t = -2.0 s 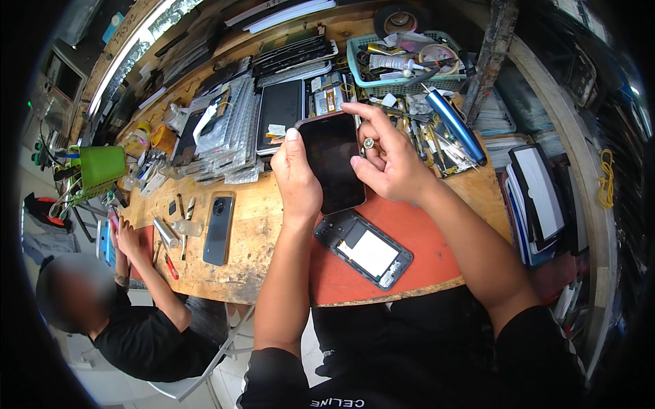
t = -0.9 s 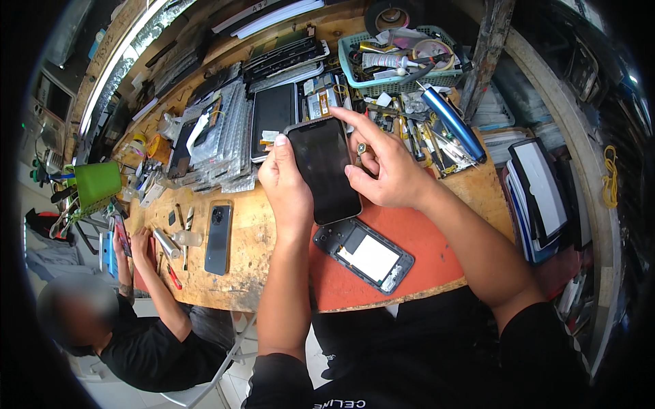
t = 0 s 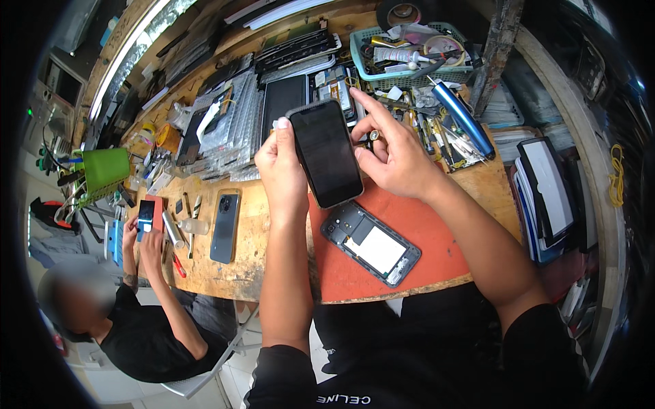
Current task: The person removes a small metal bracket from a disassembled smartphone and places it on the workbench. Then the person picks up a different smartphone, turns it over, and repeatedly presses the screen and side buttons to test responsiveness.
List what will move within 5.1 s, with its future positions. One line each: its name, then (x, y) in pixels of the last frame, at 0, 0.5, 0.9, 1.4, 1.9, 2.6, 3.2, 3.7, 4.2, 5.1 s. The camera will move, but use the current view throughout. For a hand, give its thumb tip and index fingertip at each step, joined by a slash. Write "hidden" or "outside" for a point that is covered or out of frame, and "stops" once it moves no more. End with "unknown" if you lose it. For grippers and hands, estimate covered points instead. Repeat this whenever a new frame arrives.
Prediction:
black smartphone in a clear case: (325, 153) (317, 152) (311, 150) (310, 159) (312, 158) (308, 149) (316, 149) (334, 157) (333, 156) (291, 146)
small metal precision screwdriver: (372, 137) (365, 148) (363, 148) (360, 148) (359, 151) (360, 156) (367, 144) (373, 134) (370, 140) hidden
left hand: (279, 118)/(308, 123) (268, 122)/(296, 122) (260, 123)/(285, 120) (245, 112)/(263, 105) (248, 113)/(264, 105) (254, 115)/(283, 116) (269, 119)/(293, 118) (287, 120)/(319, 127) (286, 123)/(312, 124) (239, 123)/(266, 120)
right hand: (362, 154)/(354, 95) (359, 172)/(341, 129) (358, 184)/(341, 151) (351, 177)/(339, 149) (351, 176)/(337, 151) (353, 183)/(343, 155) (346, 173)/(353, 155) (362, 160)/(353, 116) (343, 163)/(353, 125) (373, 132)/(375, 120)

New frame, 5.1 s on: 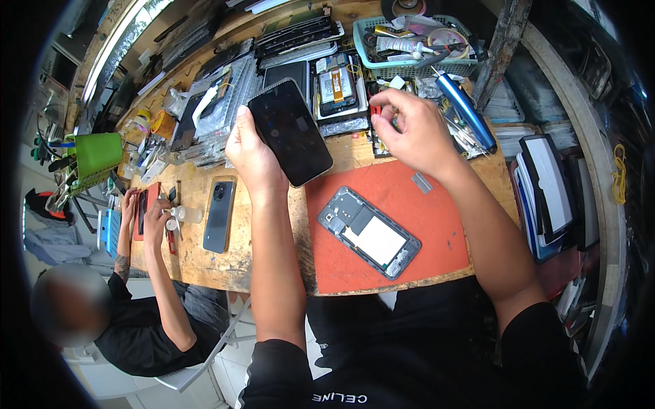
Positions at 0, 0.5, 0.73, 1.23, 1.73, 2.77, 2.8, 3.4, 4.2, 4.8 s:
black smartphone in a clear case: (290, 132) (334, 143) (332, 143) (303, 134) (310, 136) (336, 146) (336, 145) (327, 144) (334, 146) (318, 143)
left hand: (237, 107)/(265, 105) (285, 104)/(316, 109) (287, 107)/(316, 112) (251, 105)/(280, 106) (259, 105)/(289, 107) (291, 109)/(318, 115) (290, 109)/(316, 114) (276, 108)/(304, 113) (286, 110)/(316, 118) (269, 107)/(301, 115)
right hand: (375, 120)/(377, 108) (353, 140)/(363, 125) (350, 144)/(358, 121) (344, 191)/(342, 132) (348, 153)/(352, 140) (355, 142)/(361, 119) (356, 141)/(361, 118) (361, 163)/(352, 126) (358, 145)/(357, 112) (355, 179)/(344, 110)

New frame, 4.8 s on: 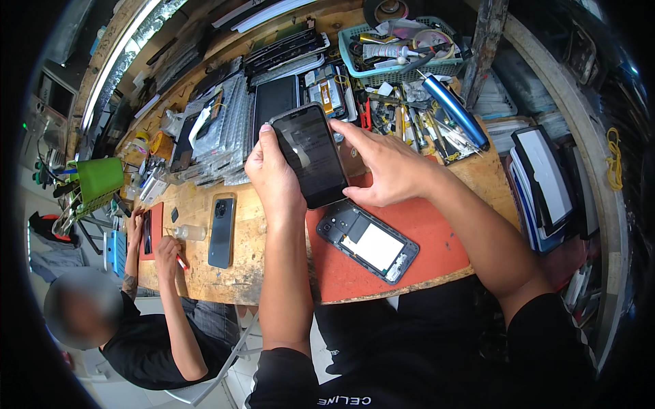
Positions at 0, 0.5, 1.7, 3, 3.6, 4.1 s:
black smartphone in a clear case: (311, 155) (326, 154) stops
small metal precision screwdriver: (354, 153) hidden (368, 130) (359, 143) stops
left hand: (260, 125)/(292, 129) (284, 124)/(312, 130) (277, 123)/(307, 126) (275, 124)/(305, 130) stops
right hand: (349, 188)/(334, 122) (357, 149)/(344, 98) (357, 148)/(342, 102) (349, 158)/(338, 100) (345, 145)/(334, 99) (354, 167)/(335, 97)

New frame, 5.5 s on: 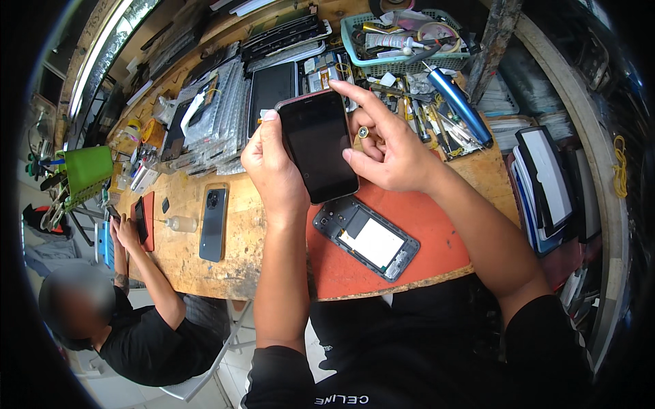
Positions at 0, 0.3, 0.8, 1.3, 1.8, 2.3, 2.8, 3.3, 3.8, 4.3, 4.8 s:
right hand: (358, 157)/(335, 83) (363, 151)/(334, 84) (360, 145)/(334, 83) (348, 153)/(335, 86) (350, 148)/(336, 86) (354, 147)/(338, 86) (349, 145)/(344, 87) (354, 147)/(343, 86) (351, 152)/(341, 87) (351, 150)/(342, 84) (356, 143)/(342, 84)

